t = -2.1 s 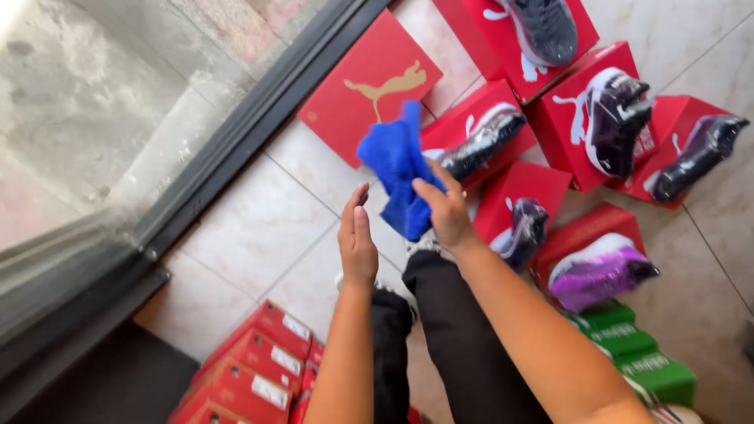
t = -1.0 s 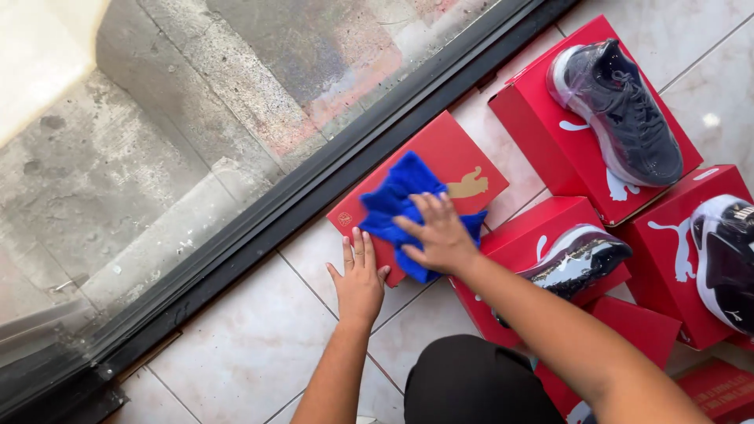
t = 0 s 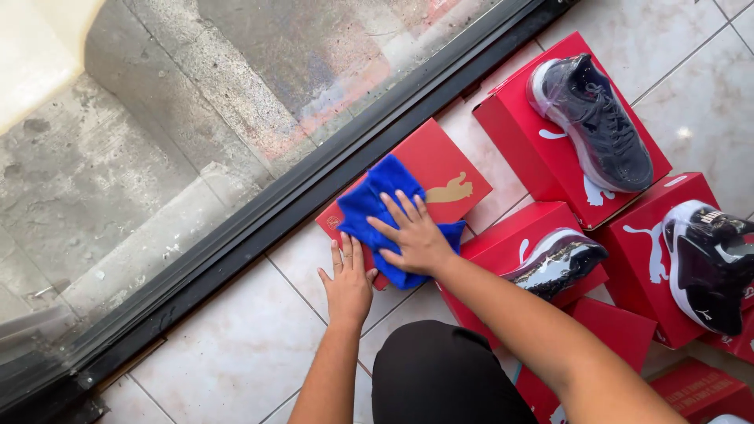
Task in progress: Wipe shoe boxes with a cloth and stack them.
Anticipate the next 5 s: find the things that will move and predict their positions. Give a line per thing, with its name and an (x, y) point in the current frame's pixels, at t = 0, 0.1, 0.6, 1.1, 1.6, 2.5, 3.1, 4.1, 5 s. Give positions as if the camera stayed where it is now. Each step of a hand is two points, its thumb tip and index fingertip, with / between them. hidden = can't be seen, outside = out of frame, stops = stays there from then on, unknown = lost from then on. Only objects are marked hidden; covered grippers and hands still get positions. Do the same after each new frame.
blue cloth: (386, 216) (408, 201) (385, 213) (375, 222) (383, 220) (440, 218) (446, 235) (361, 230) (377, 220)
red shoe box with gold Puma logo: (403, 203) (403, 203) (403, 203) (403, 203) (408, 203) (378, 234) (371, 239) (374, 262) (373, 263)
left hand: (374, 272)/(354, 239) (375, 273)/(355, 239) (370, 269)/(338, 239) (356, 267)/(345, 238) (368, 254)/(334, 224) (387, 281)/(333, 247) (382, 283)/(331, 247) (376, 302)/(368, 261) (378, 300)/(367, 260)
right hand: (384, 253)/(370, 220) (407, 240)/(394, 206) (389, 249)/(374, 215) (380, 261)/(361, 232) (378, 257)/(372, 219) (438, 177)/(440, 181) (447, 197)/(448, 204) (330, 227)/(344, 221) (352, 213)/(362, 206)

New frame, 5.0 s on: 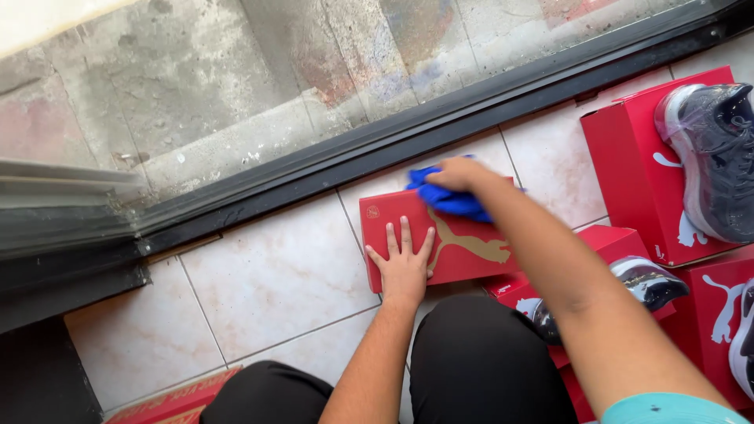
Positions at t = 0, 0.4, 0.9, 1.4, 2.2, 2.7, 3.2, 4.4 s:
blue cloth: (450, 196) (374, 208) (374, 230) (366, 242) (368, 302) (417, 237) (537, 247) (483, 268)
red shoe box with gold Puma logo: (438, 236) (448, 232) (448, 234) (445, 234) (441, 234) (445, 227) (435, 219) (420, 233)
left hand: (428, 273)/(431, 231) (417, 261)/(410, 261) (356, 215)/(358, 208) (350, 202)/(351, 194) (361, 247)/(361, 250) (405, 207)/(411, 194) (421, 230)/(417, 189) (414, 263)/(390, 218)
right hand: (430, 180)/(437, 177) (391, 191)/(381, 180) (419, 230)/(400, 205) (436, 242)/(435, 207) (433, 239)/(434, 205) (438, 221)/(427, 200) (545, 249)/(549, 240) (488, 257)/(476, 253)

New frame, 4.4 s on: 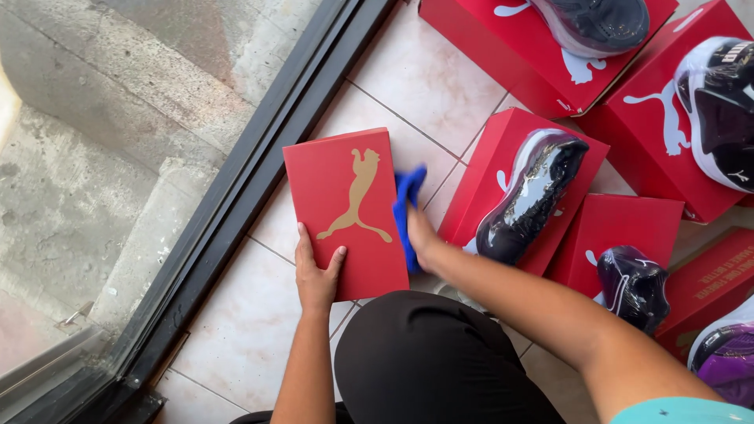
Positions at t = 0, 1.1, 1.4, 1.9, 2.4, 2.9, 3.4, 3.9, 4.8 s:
blue cloth: (408, 212) (433, 152) (414, 152) (364, 260) (320, 312) (325, 300) (344, 268) (366, 231) (419, 227)
red shoe box with gold Puma logo: (346, 216) (350, 215) (339, 219) (343, 243) (347, 246) (342, 238) (349, 240) stops
left hand: (345, 248)/(300, 225) (328, 249)/(315, 192) (320, 277)/(309, 230) (301, 341)/(288, 315) (323, 351)/(318, 345) (331, 351)/(328, 353) (335, 356)/(334, 356) (332, 351)/(331, 355) (331, 350)/(331, 350)
right hand: (404, 200)/(394, 203) (429, 143)/(422, 142) (408, 147)/(394, 144) (351, 266)/(357, 273) (330, 323)/(322, 325) (345, 311)/(317, 316) (356, 284)/(326, 285) (364, 259)/(341, 252) (434, 236)/(415, 244)

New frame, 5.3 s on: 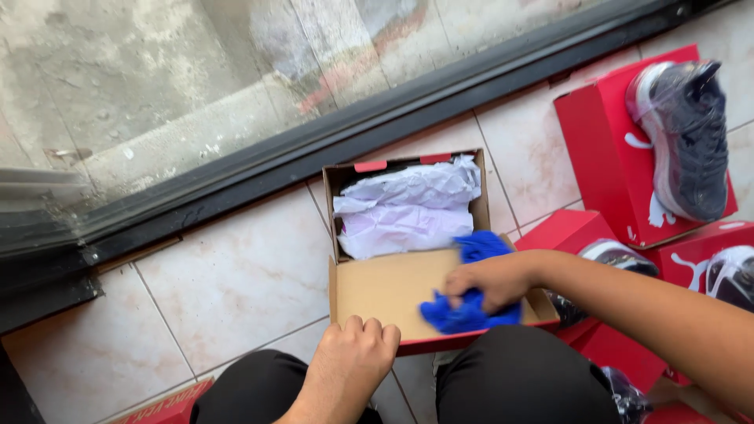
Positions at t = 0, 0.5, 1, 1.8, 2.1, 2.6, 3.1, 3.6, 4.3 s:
blue cloth: (474, 292) (577, 116) (491, 196) (479, 219) (485, 236) (550, 423) outside outside outside
red shoe box with gold Puma logo: (415, 245) (429, 206) (420, 195) (403, 210) (396, 229) outside outside outside outside
left hand: (371, 342)/(373, 343) (359, 241)/(364, 200) (357, 192)/(325, 163) (353, 201)/(335, 210) (337, 231)/(320, 237) outside outside outside outside
right hand: (491, 308)/(461, 309) (594, 121)/(608, 79) (481, 189)/(500, 169) (470, 211)/(469, 200) (475, 231)/(470, 220) outside/(520, 387) outside outside outside

